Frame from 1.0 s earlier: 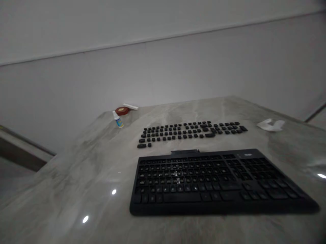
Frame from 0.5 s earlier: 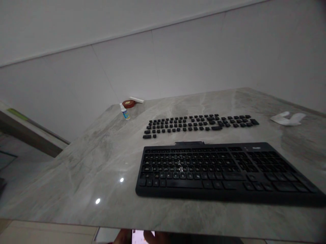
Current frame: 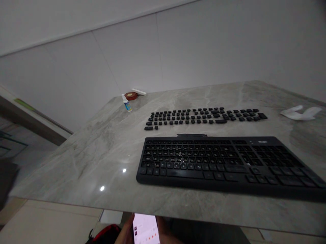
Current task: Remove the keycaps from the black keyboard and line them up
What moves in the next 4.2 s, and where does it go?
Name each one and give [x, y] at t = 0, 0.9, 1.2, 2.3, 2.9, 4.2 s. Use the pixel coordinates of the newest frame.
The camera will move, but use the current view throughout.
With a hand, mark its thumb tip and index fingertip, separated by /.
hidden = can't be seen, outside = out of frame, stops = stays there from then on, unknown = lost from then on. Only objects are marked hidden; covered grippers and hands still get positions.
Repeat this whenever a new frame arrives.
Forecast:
smartphone with lit screen: [146, 231] [148, 232] [149, 232] [189, 154] [205, 120] [208, 118]
left hand: [138, 215]/[146, 204] [141, 219]/[147, 204] [142, 219]/[148, 203] [176, 139]/[188, 141] [197, 113]/[205, 117] [199, 116]/[200, 114]
right hand: [148, 226]/[143, 225] [155, 237]/[152, 213] [154, 243]/[153, 215] [206, 162]/[196, 124] [218, 122]/[209, 103] [222, 123]/[222, 95]

